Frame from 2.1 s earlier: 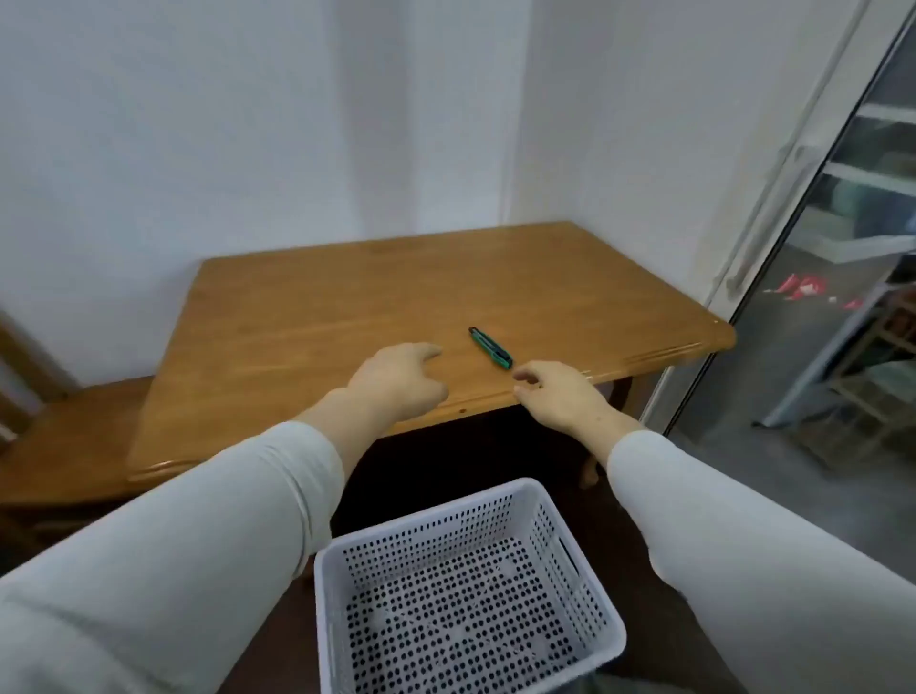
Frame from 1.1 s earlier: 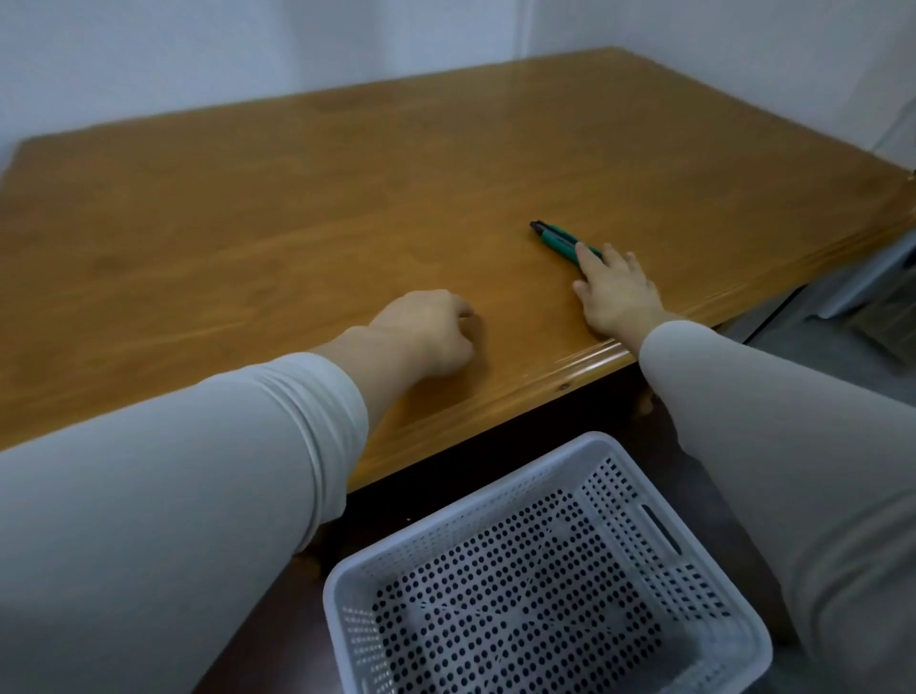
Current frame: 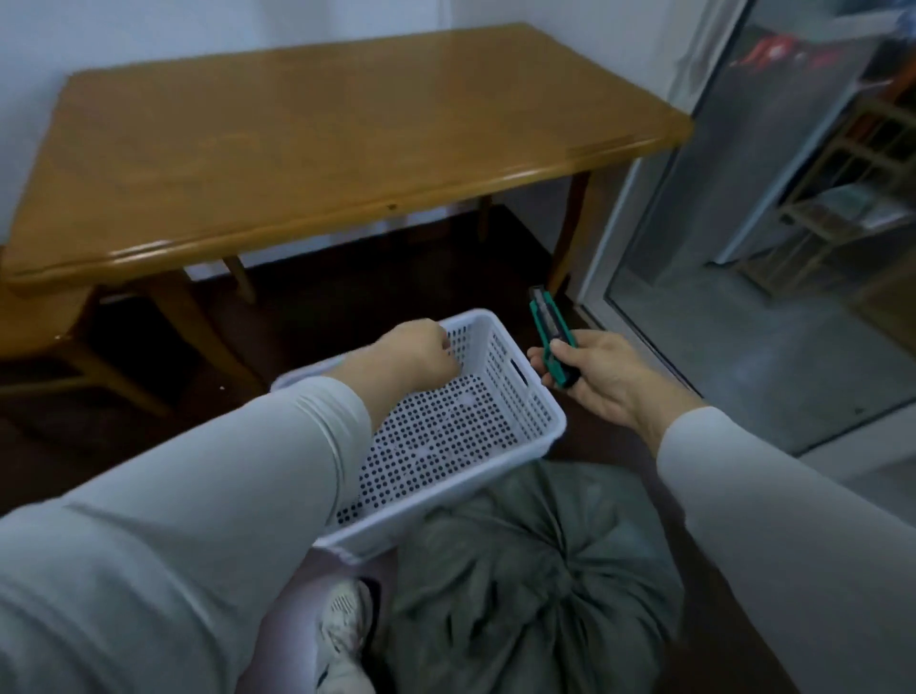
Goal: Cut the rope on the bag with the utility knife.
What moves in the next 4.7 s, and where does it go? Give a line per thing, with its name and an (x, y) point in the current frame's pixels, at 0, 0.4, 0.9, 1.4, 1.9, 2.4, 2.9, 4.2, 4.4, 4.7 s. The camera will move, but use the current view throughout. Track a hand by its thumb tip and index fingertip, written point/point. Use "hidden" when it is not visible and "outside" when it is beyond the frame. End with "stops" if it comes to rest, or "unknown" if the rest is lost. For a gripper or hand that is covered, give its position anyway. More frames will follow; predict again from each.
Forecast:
green and black utility knife: (552, 336) (653, 510) (615, 560) (590, 579) (588, 591) (591, 611) (601, 587) (567, 620) (569, 612) (608, 630)
gray-green woven sack: (532, 580) (532, 580) (532, 580) (542, 620) (537, 621) (539, 627) (528, 628) (532, 646) (534, 649) (531, 641)
left hand: (453, 361)/(450, 367) (548, 522)/(545, 519) (542, 561)/(533, 543) (565, 577)/(547, 571) (547, 621)/(536, 580) (560, 635)/(538, 580) (566, 615)/(555, 587) (559, 610)/(563, 606) (557, 603)/(557, 612) (560, 600)/(560, 602)
right hand: (551, 348)/(541, 341) (650, 515)/(636, 498) (607, 572)/(604, 549) (594, 575)/(584, 576) (579, 588)/(578, 590) (578, 604)/(577, 604) (584, 582)/(583, 576) (568, 628)/(579, 592) (568, 624)/(580, 586) (588, 612)/(595, 617)

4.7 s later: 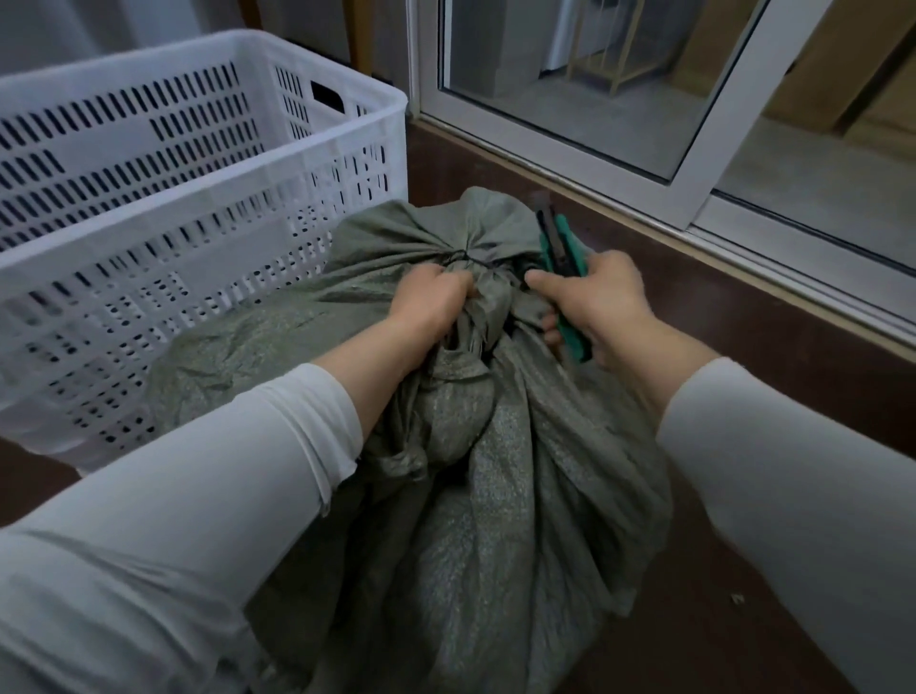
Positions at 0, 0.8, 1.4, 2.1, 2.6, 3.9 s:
green and black utility knife: (567, 276) (529, 295) (522, 317) (503, 317) (499, 328) (481, 366)
gray-green woven sack: (461, 436) (452, 454) (451, 461) (445, 455) (442, 451) (432, 451)
thin black tie cord: (469, 258) (487, 298) (472, 324) (460, 338) (453, 337) (446, 317)
left hand: (473, 289)/(474, 295) (472, 294)/(472, 281) (464, 324)/(463, 330) (459, 367)/(458, 348) (455, 356)/(450, 342) (440, 317)/(440, 309)
right hand: (523, 271)/(539, 287) (474, 319)/(507, 302) (464, 333)/(503, 320) (462, 326)/(482, 327) (453, 360)/(481, 343) (472, 360)/(485, 310)

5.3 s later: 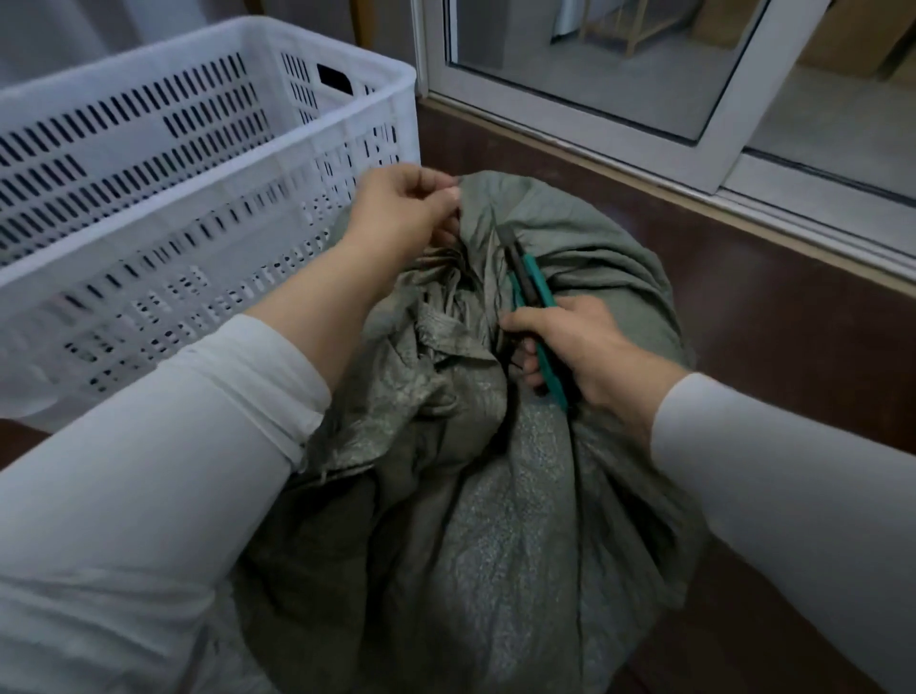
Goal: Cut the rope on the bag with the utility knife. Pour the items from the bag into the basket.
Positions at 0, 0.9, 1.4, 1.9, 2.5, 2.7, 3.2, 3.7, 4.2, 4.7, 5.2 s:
green and black utility knife: (534, 312) outside outside outside (901, 251) (805, 289) (889, 413) (894, 515) hidden hidden hidden
gray-green woven sack: (465, 436) (465, 436) (465, 436) (465, 436) (465, 436) (465, 436) (465, 436) (465, 436) (465, 436) (516, 406) (479, 413)
thin black tie cord: (461, 229) (855, 141) outside hidden hidden hidden hidden hidden hidden hidden hidden
left hand: (449, 195)/(456, 196) (850, 91)/(820, 112) outside outside (882, 205)/(870, 223) (784, 229)/(768, 252) (884, 321)/(879, 335) (898, 340)/(894, 367) (735, 272)/(704, 281) (483, 403)/(379, 269) (442, 360)/(361, 257)
right hand: (498, 318)/(523, 331) (869, 198)/outside outside outside (887, 235)/(882, 244) (807, 272)/(781, 280) (900, 401)/(880, 408) (909, 516)/outside (735, 308)/(722, 311) (501, 345)/(452, 250) (454, 291)/(443, 259)

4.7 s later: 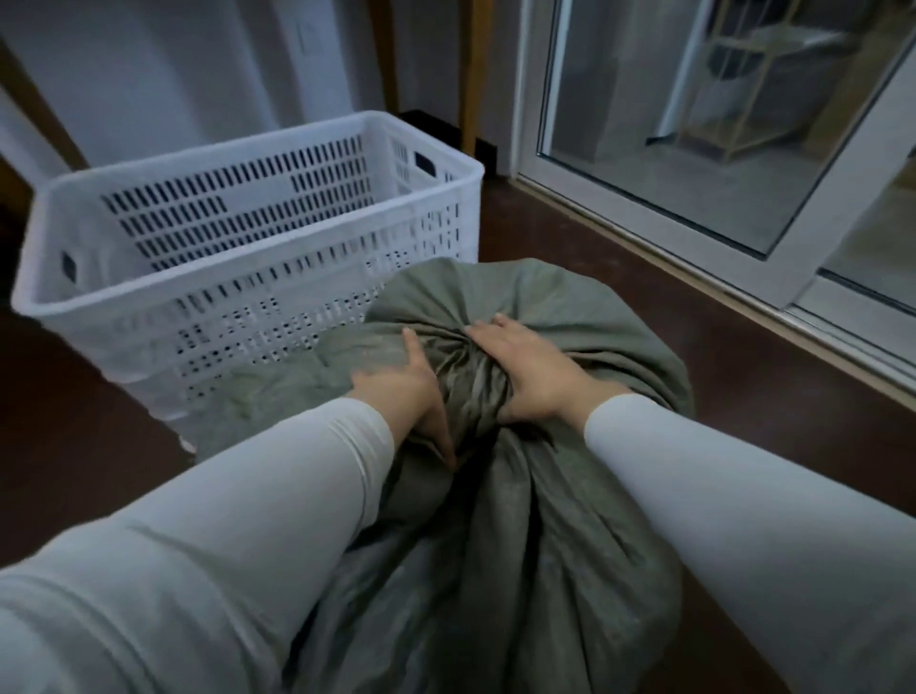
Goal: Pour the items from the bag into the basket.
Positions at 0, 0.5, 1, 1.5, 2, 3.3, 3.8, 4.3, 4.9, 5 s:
gray-green woven sack: (487, 472) (472, 477) (482, 473) (467, 511) (447, 500) (481, 14) (444, 156) (435, 158) (423, 174) (402, 179)
left hand: (460, 462)/(404, 325) (426, 414)/(392, 313) (401, 373)/(395, 342) (359, 364)/(365, 335) (95, 108)/(135, 123) outside outside outside outside outside
right hand: (490, 413)/(467, 322) (460, 357)/(459, 328) (606, 347)/(602, 289) (613, 284)/(615, 291) (583, 128)/(591, 146) outside outside outside outside outside

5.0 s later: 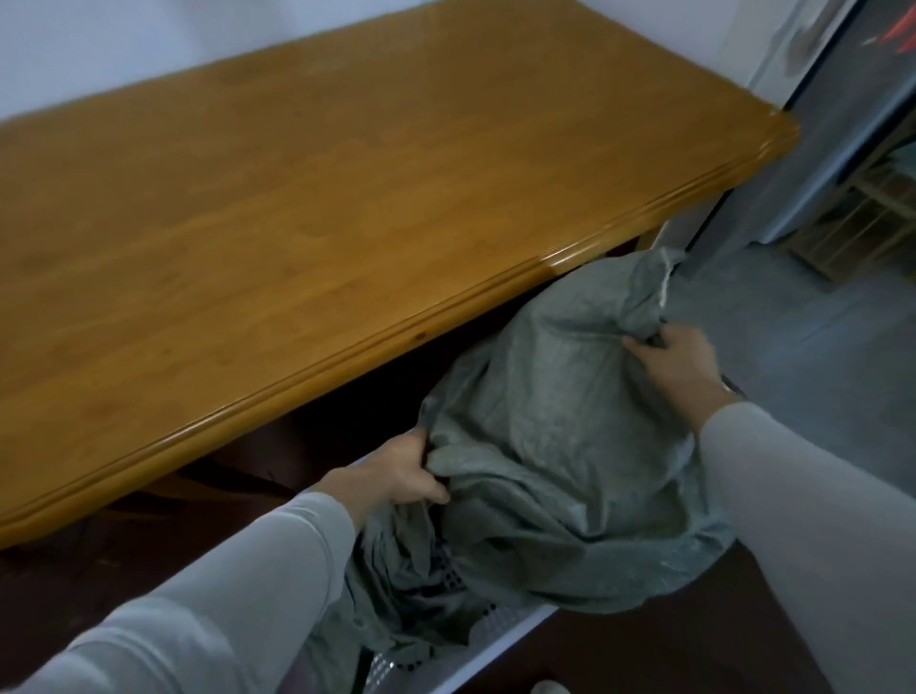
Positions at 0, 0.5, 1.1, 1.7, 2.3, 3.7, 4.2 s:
gray-green woven sack: (551, 458) (528, 516) (479, 594) (466, 579) (431, 593) (490, 526) (488, 505)
left hand: (458, 498)/(451, 430) (388, 479)/(377, 460) (345, 477)/(343, 485) (368, 503)/(375, 499) (385, 544)/(352, 460) (315, 581)/(311, 577) (378, 595)/(366, 511)
right hand: (625, 339)/(637, 343) (829, 205)/(798, 256) (824, 178)/(845, 250) (629, 373)/(689, 262) (474, 508)/(490, 508) (617, 364)/(619, 357) (621, 319)/(624, 310)

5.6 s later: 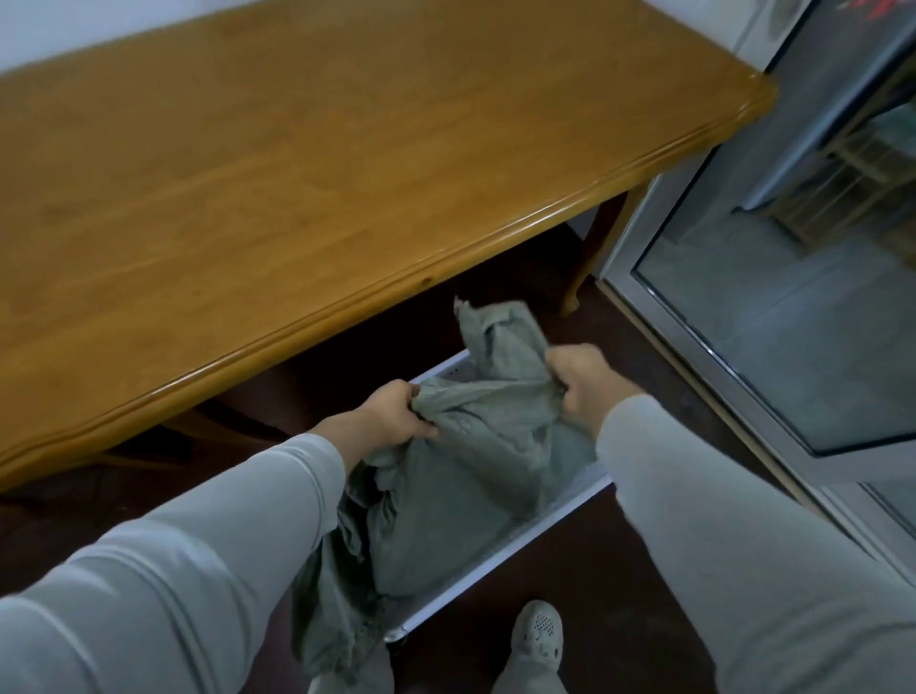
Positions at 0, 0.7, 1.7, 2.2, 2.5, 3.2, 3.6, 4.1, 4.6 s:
gray-green woven sack: (451, 479) (498, 426) (437, 447) (484, 405) (554, 351) (528, 387) (467, 432) (452, 477) (413, 480)
left hand: (440, 434)/(435, 416) (495, 320)/(487, 321) (448, 321)/(440, 317) (470, 252)/(464, 257) (530, 160)/(505, 162) (450, 290)/(417, 296) (452, 297)/(386, 263) (418, 398)/(431, 367) (323, 431)/(356, 399)
right hand: (542, 367)/(531, 362) (658, 246)/(628, 201) (503, 364)/(510, 377) (607, 313)/(611, 319) (747, 223)/(752, 245) (656, 228)/(622, 216) (596, 288)/(576, 283) (551, 336)/(510, 325) (476, 363)/(481, 349)

